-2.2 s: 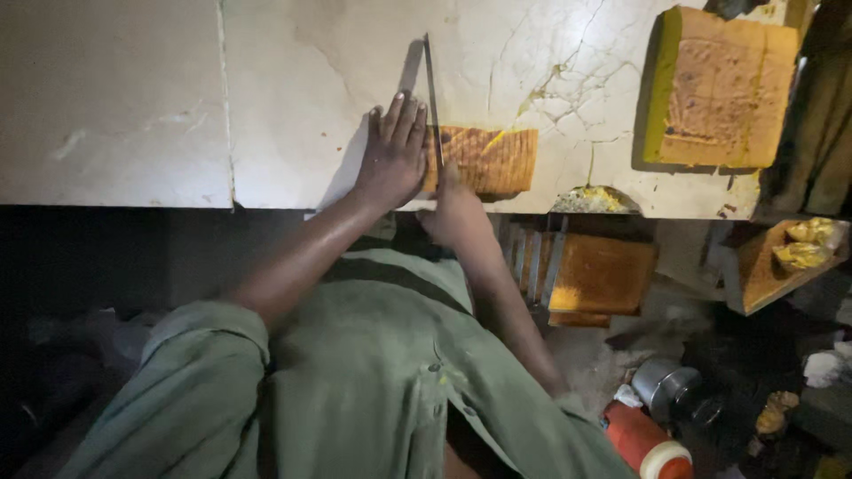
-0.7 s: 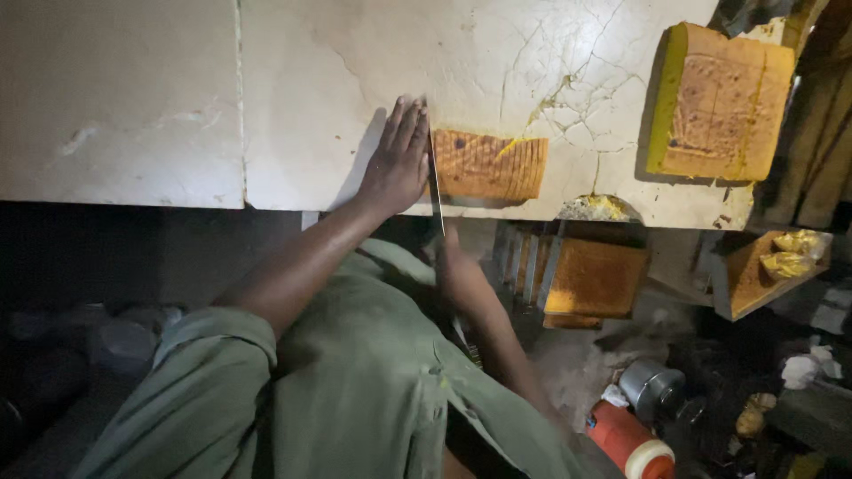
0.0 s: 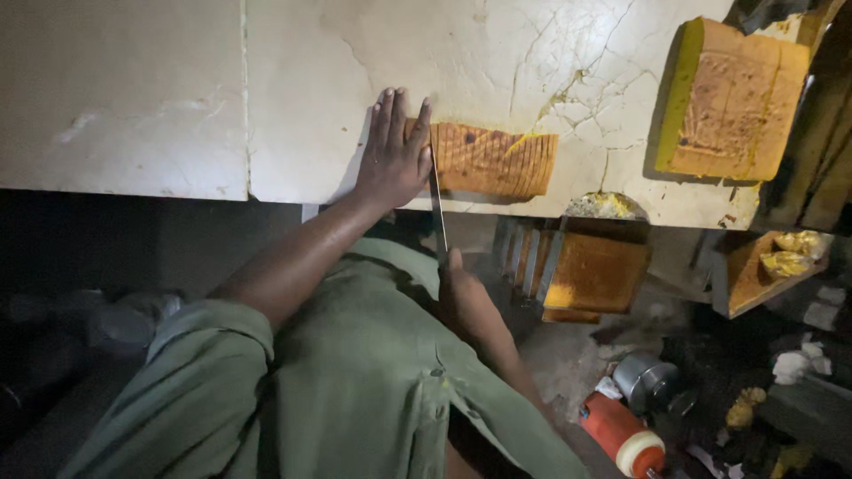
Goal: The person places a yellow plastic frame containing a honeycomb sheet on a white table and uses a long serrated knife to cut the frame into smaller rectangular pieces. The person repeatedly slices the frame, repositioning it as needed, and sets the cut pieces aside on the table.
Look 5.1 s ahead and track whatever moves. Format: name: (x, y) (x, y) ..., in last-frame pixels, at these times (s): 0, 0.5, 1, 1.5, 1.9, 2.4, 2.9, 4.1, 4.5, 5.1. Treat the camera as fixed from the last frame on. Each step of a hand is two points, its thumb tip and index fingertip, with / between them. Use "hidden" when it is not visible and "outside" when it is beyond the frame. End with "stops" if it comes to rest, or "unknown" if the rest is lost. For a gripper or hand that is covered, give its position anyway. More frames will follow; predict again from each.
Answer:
long serrated knife: (437, 213) (426, 127) (424, 100) (419, 143) (413, 172) (412, 132) (532, 142) outside outside (529, 167)
orange-topped yellow rectangular block: (479, 160) (481, 158) (483, 161) (480, 158) (479, 160) (479, 158) (479, 158) outside hidden hidden
thin yellow crust slice: hidden hidden hidden hidden hidden (394, 137) (353, 121) hidden hidden hidden
left hand: (428, 150)/(426, 102) (419, 147)/(418, 97) (412, 146)/(415, 96) (412, 148)/(410, 98) (405, 146)/(404, 100) (394, 138)/(386, 104) (360, 124)/(344, 115) outside unknown
right hand: (417, 278)/(441, 237) (412, 236)/(436, 195) (405, 206)/(430, 160) (407, 242)/(429, 200) (388, 270)/(424, 222) (409, 228)/(426, 203) (517, 235)/(529, 217) outside outside (511, 239)/(519, 226)

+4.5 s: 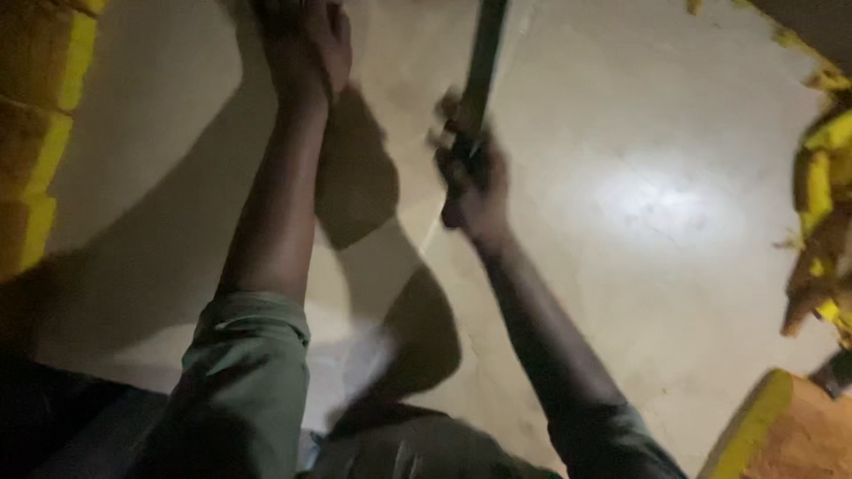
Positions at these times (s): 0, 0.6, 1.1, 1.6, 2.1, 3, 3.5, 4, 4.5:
long serrated knife: (483, 67) (589, 423) (637, 468) outside (710, 430) (568, 422) outside (591, 449) (576, 413)
orange-topped yellow rectangular block: (779, 436) (779, 436) (779, 436) (748, 437) (626, 443) (527, 449) (522, 441) stops
right hand: (449, 158)/(459, 108) outside/(562, 469) outside outside outside/(661, 475) outside/(562, 465) outside outside (548, 478)/(568, 456)

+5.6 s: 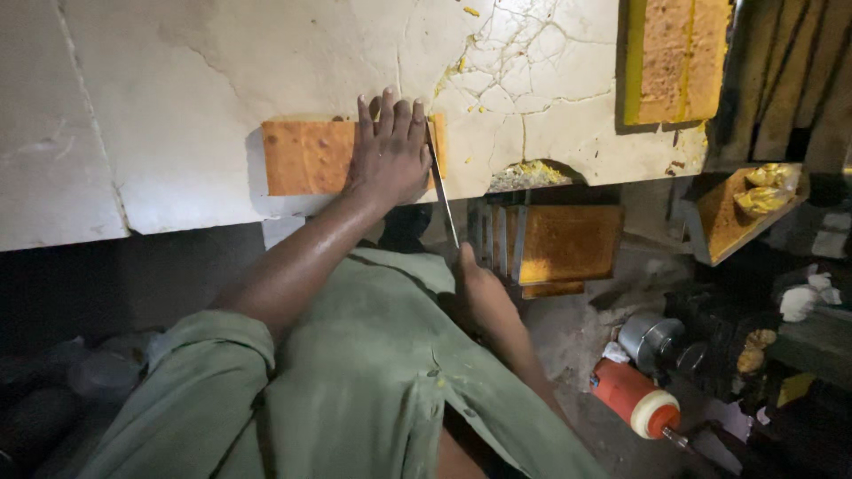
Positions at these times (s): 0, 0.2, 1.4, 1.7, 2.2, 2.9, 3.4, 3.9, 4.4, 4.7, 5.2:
long serrated knife: (443, 200) (425, 150) (422, 188) (403, 99) (408, 130) (400, 114) (399, 161) (411, 198) (386, 151) (387, 154) (394, 196)
left hand: (425, 152)/(414, 101) (422, 149)/(409, 100) (412, 149)/(398, 100) (406, 145)/(393, 100) (404, 148)/(389, 97) (395, 144)/(381, 95) (393, 151)/(377, 100) (386, 151)/(372, 102) (380, 149)/(363, 98) (380, 146)/(360, 96) (373, 151)/(356, 100)
right hand: (432, 286)/(453, 242) (425, 247)/(445, 210) (429, 258)/(439, 220) (404, 204)/(423, 167) (405, 223)/(425, 187) (398, 219)/(423, 165) (400, 256)/(425, 203) (409, 257)/(428, 248) (386, 260)/(407, 207) (391, 251)/(413, 202) (396, 283)/(409, 244)

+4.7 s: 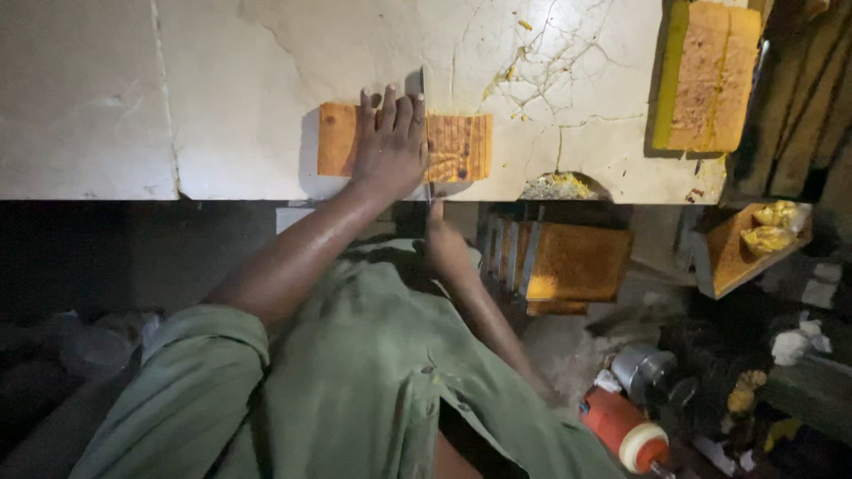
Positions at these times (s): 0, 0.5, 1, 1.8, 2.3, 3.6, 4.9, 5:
long serrated knife: (427, 153) (431, 193) (422, 163) (417, 189) (412, 176) (392, 107) (374, 96) (381, 163)
left hand: (426, 143)/(415, 93) (419, 147)/(410, 96) (413, 145)/(403, 95) (406, 147)/(394, 96) (400, 144)/(391, 93) (388, 140)/(379, 91) (370, 139)/(362, 89) (371, 141)/(363, 92)
right hand: (421, 247)/(447, 202) (424, 277)/(441, 241) (421, 247)/(435, 217) (400, 277)/(430, 229) (403, 256)/(426, 205) (391, 211)/(415, 174) (371, 214)/(394, 173) (372, 258)/(395, 210)

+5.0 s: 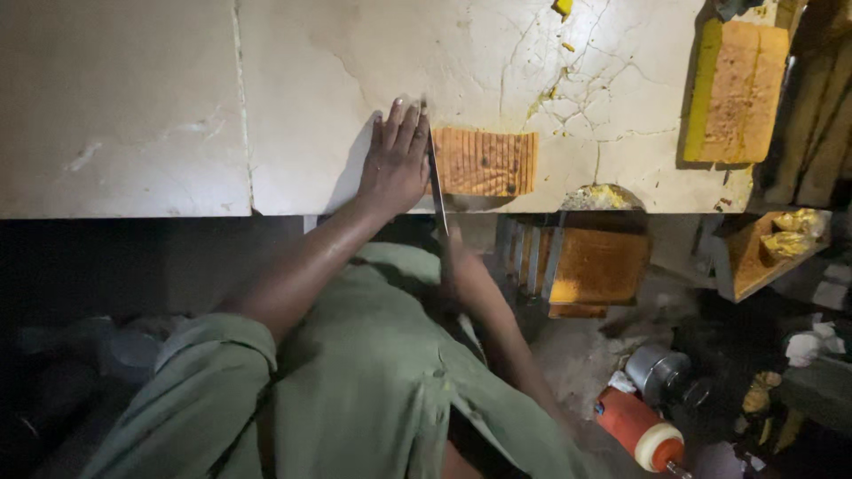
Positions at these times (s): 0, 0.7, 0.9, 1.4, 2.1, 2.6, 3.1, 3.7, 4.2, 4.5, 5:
long serrated knife: (435, 180) (436, 210) (422, 177) (431, 212) (424, 211) (408, 140) (406, 116) (401, 136) (402, 198) (388, 146) (548, 171)
left hand: (426, 159)/(421, 114) (421, 160)/(415, 111) (421, 159)/(414, 110) (414, 159)/(408, 109) (409, 155)/(403, 107) (401, 152)/(396, 104) (396, 149)/(394, 101) (392, 151)/(385, 104) (385, 156)/(384, 114) (376, 150)/(364, 108) (327, 152)/(316, 109)
right hand: (426, 269)/(447, 223) (420, 300)/(449, 267) (413, 261)/(435, 222) (420, 286)/(437, 246) (403, 291)/(430, 241) (400, 237)/(421, 195) (388, 210)/(408, 175) (388, 229)/(409, 202) (390, 275)/(405, 249) (379, 238)/(400, 203) (502, 243)/(521, 224)

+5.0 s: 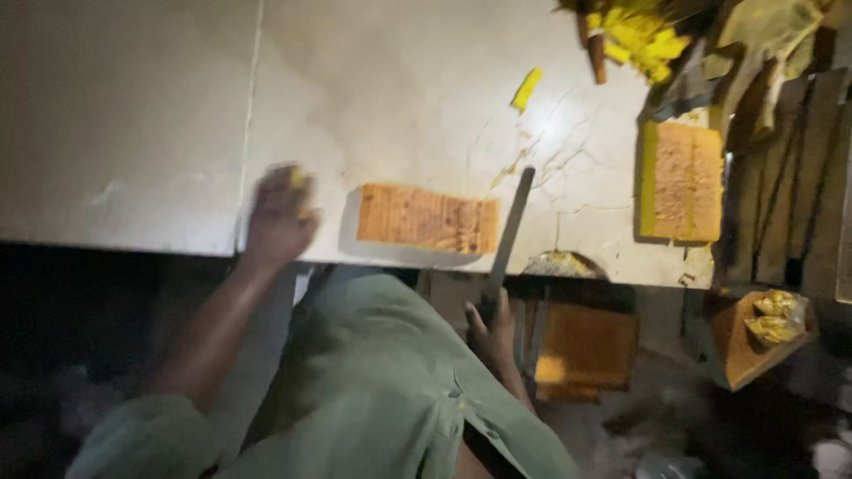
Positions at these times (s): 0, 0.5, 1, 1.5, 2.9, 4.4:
long serrated knife: (510, 239) (502, 175) (438, 133) outside (637, 254) (508, 207)
orange-topped yellow rectangular block: (427, 220) (443, 219) (346, 163) outside hidden hidden
orange-topped yellow rectangular block: (668, 181) (668, 181) (668, 181) (668, 181) (668, 181) (446, 211)
thin yellow crust slice: (301, 190) (517, 86) (517, 86) (517, 86) (517, 86) hidden
left hand: (312, 211)/(306, 175) (394, 209)/(390, 157) (293, 197)/(274, 143) outside (572, 201)/(584, 178) (485, 249)/(497, 190)
right hand: (468, 304)/(487, 287) (499, 242)/(505, 232) (427, 201)/(427, 189) outside (608, 284)/(612, 288) (503, 274)/(510, 254)

